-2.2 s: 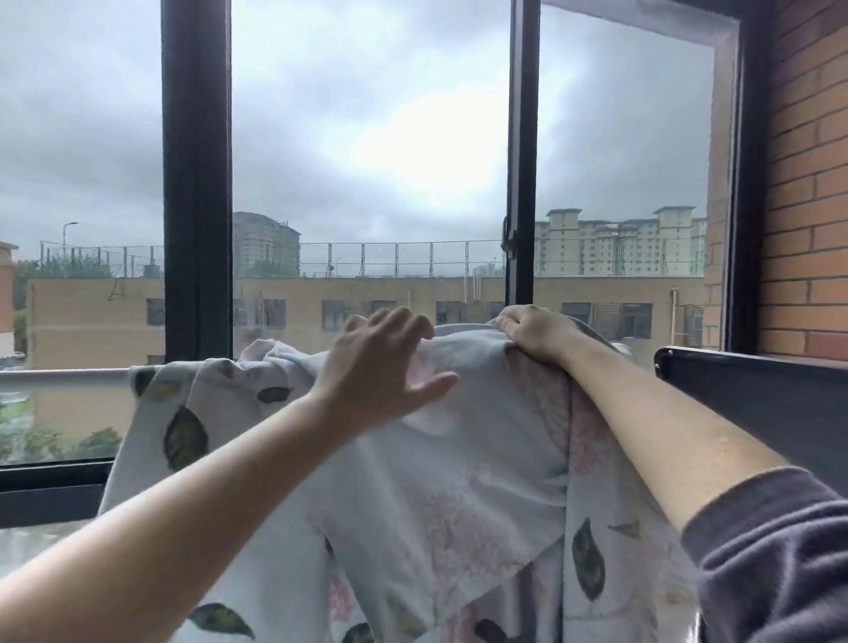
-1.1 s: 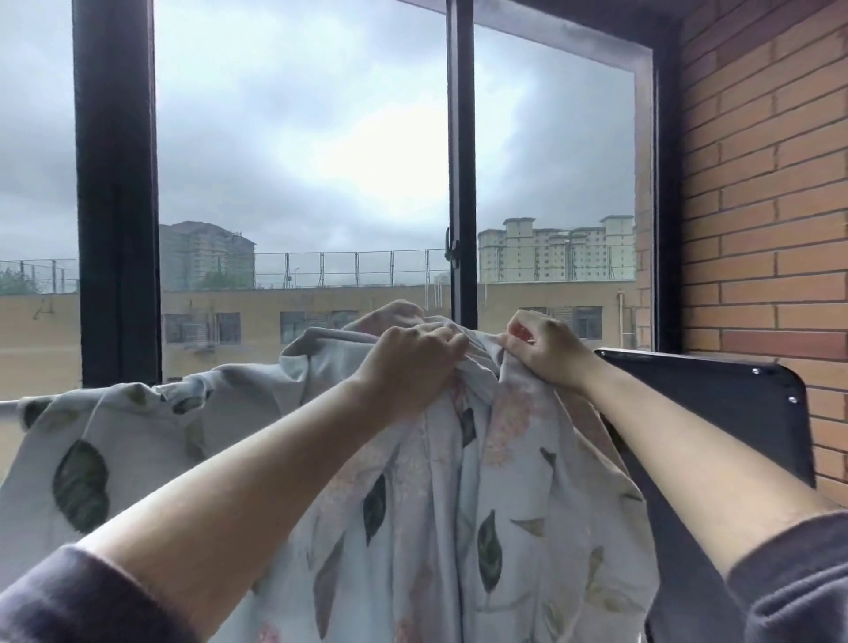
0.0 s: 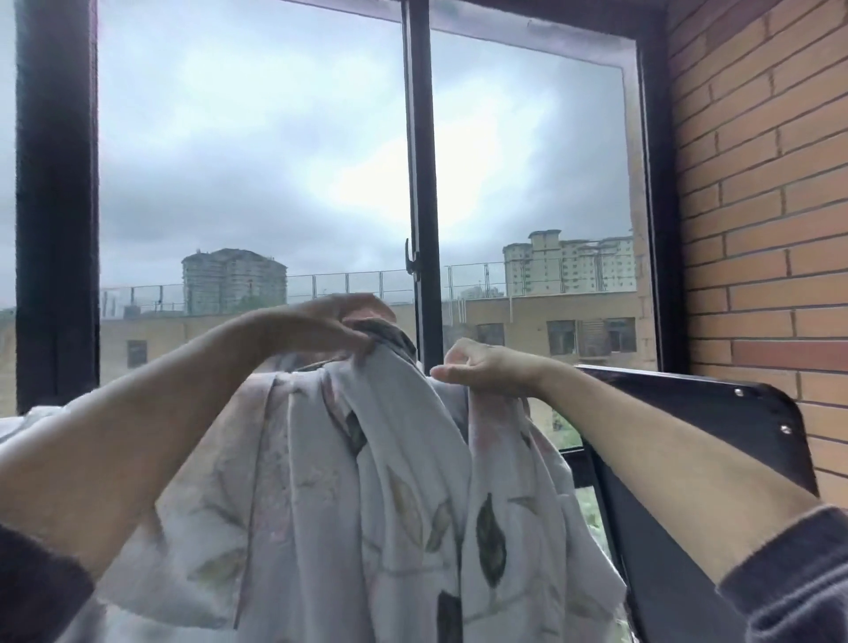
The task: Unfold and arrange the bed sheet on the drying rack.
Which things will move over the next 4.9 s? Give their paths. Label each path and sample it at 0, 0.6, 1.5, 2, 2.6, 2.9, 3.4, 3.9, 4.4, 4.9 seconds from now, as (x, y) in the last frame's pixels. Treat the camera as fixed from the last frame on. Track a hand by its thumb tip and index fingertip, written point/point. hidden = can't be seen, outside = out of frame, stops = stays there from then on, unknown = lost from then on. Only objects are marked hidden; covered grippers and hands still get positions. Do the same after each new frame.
floral bed sheet: (358, 497) (335, 494) (205, 546) (231, 586) (270, 595) (263, 615) (247, 579) (204, 559) (212, 537) (186, 565)
left hand: (363, 346)/(377, 340) (299, 347)/(283, 363) (157, 335)/(165, 363) (287, 369)/(277, 376) (322, 403)/(328, 401) (349, 534)/(347, 527) (336, 415)/(317, 423) (224, 352)/(206, 348) (221, 348)/(215, 329) (210, 336)/(234, 353)
right hand: (431, 366)/(448, 374) (432, 366)/(442, 386) (413, 352)/(421, 381) (416, 430)/(426, 373) (474, 446)/(456, 373) (491, 410)/(474, 387) (454, 337)/(428, 341) (315, 372)/(336, 405) (295, 384)/(270, 383) (269, 375)/(281, 377)

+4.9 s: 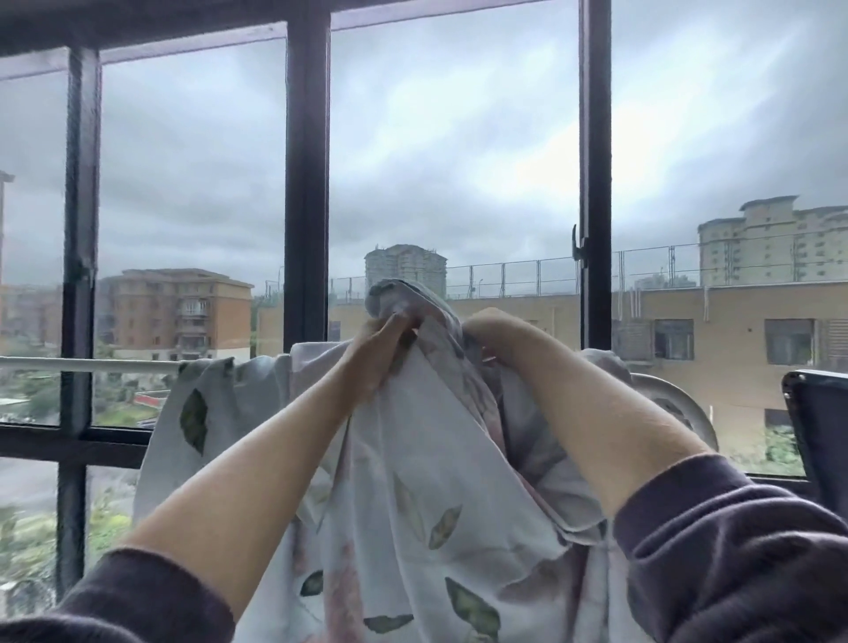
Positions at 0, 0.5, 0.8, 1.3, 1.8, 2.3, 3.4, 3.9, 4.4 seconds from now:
floral bed sheet: (398, 477) (408, 454) (397, 463) (369, 444) (339, 460) (303, 473) (355, 463) (337, 470) (335, 469)
left hand: (416, 313)/(432, 327) (361, 359)/(353, 363) (368, 345)/(355, 358) (328, 353)/(332, 343) (292, 343)/(307, 347) (294, 343)/(292, 347) (307, 343)/(306, 348) (300, 343)/(297, 350) (308, 349)/(309, 346)
right hand: (453, 348)/(462, 350) (445, 299)/(451, 284) (451, 290)/(456, 338) (423, 280)/(433, 260) (393, 332)/(393, 316) (385, 348)/(355, 352) unknown

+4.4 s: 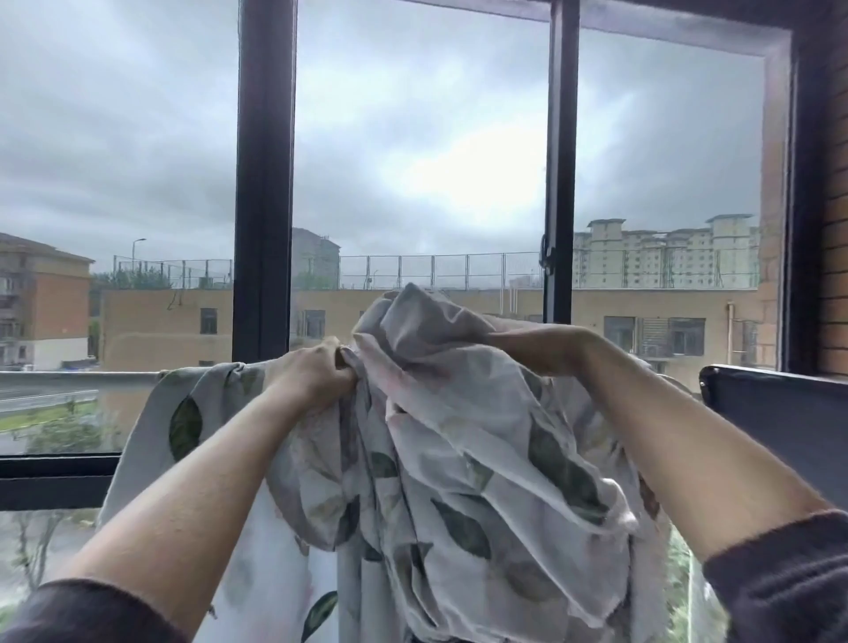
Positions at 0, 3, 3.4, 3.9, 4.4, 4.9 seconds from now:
floral bed sheet: (411, 484) (406, 523) (435, 579) (459, 599) (514, 620) (547, 594)
left hand: (348, 353)/(338, 349) (355, 466)/(376, 426) (302, 477)/(326, 431) (364, 499)/(364, 500) (421, 549)/(424, 533) (474, 436)/(516, 402)
right hand: (449, 334)/(430, 329) (409, 456)/(403, 439) (409, 498)/(387, 467) (425, 521)/(397, 450) (511, 582)/(516, 577) outside/(541, 641)

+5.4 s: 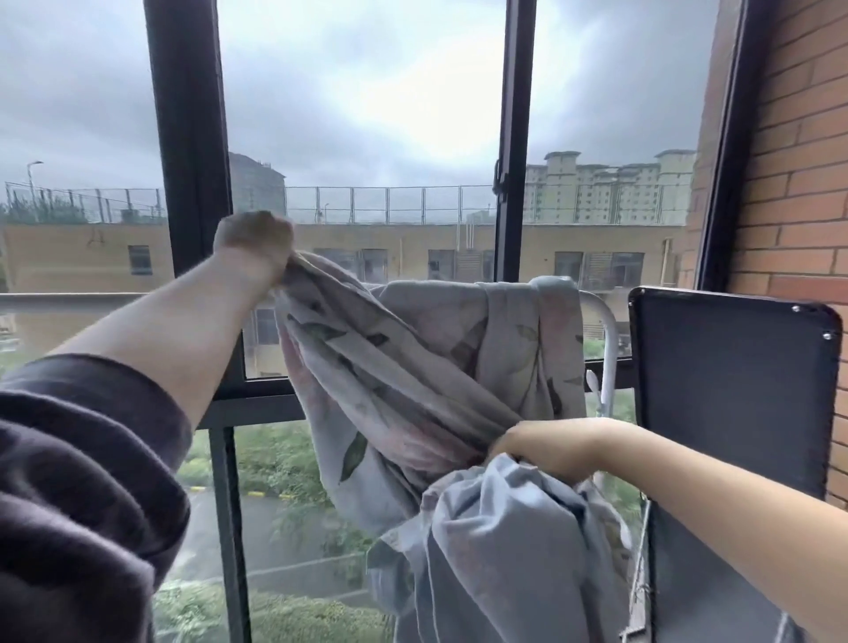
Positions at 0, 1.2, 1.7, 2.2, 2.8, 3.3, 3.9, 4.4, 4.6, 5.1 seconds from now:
floral bed sheet: (464, 431) hidden (433, 455) (432, 453) (391, 489) (384, 470) (357, 433) (359, 404) (366, 399) (369, 414)

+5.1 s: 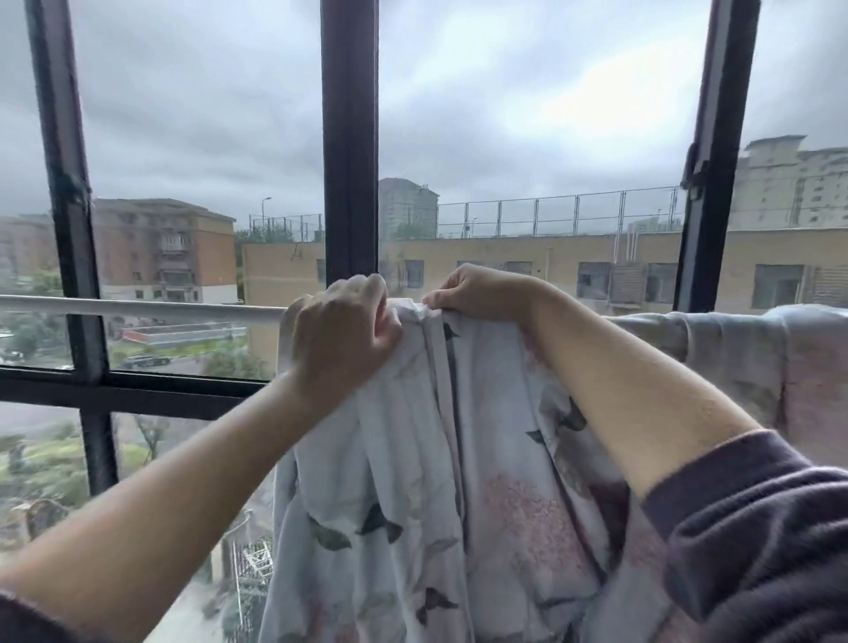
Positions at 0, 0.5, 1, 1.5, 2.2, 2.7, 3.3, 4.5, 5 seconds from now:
floral bed sheet: (490, 471) (542, 466) (479, 432) (409, 419) (383, 416) (332, 435) (288, 449) (221, 496) outside
left hand: (391, 309)/(376, 316) (362, 291)/(365, 300) (345, 310)/(327, 319) (354, 287)/(339, 329) (317, 324)/(313, 331) (305, 273)/(294, 287) (233, 232)/(258, 253) (111, 344)/(115, 363) (74, 206)/(37, 223)
right hand: (418, 301)/(443, 324) (440, 270)/(439, 293) (416, 323)/(439, 337) (362, 300)/(359, 283) (356, 272)/(364, 301) (358, 297)/(359, 320) (359, 298)/(356, 317) (364, 286)/(352, 271) (121, 268)/(149, 264)

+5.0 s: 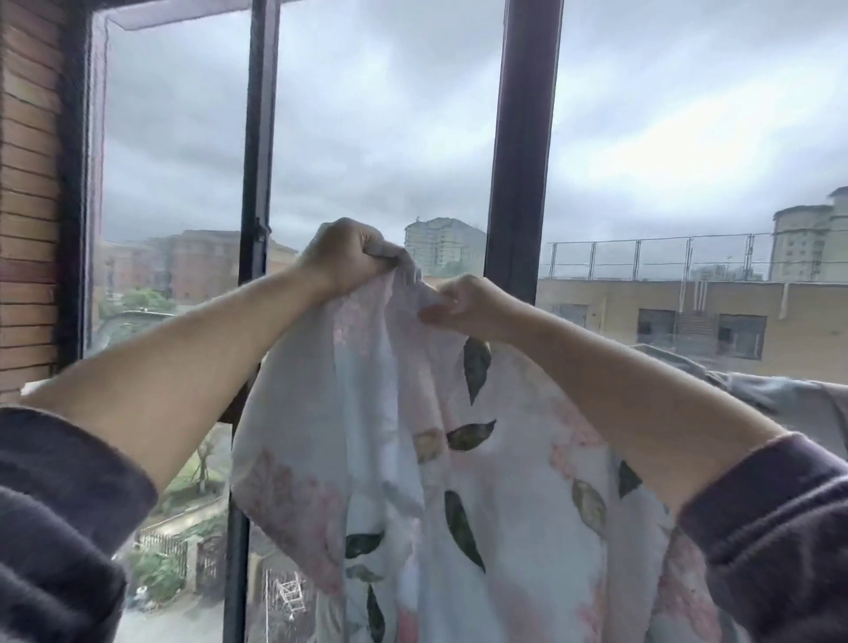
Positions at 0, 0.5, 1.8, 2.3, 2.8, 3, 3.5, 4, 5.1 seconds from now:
floral bed sheet: (484, 471) (375, 343) (355, 450) (372, 371) (324, 397) (324, 397) (309, 415) (347, 375) (507, 467)
left hand: (395, 259)/(377, 274) (325, 205)/(322, 218) (280, 389)/(278, 419) (317, 303)/(313, 304) (296, 263)/(298, 278) (263, 322)/(256, 335) (241, 329)/(259, 351) (274, 286)/(274, 291) (539, 335)/(536, 336)
right hand: (420, 314)/(428, 310) (476, 224)/(472, 233) (387, 309)/(400, 323) (431, 293)/(442, 307) (364, 319)/(374, 329) (351, 346)/(357, 324) (393, 326)/(388, 325) (427, 275)/(426, 274) (624, 355)/(649, 351)

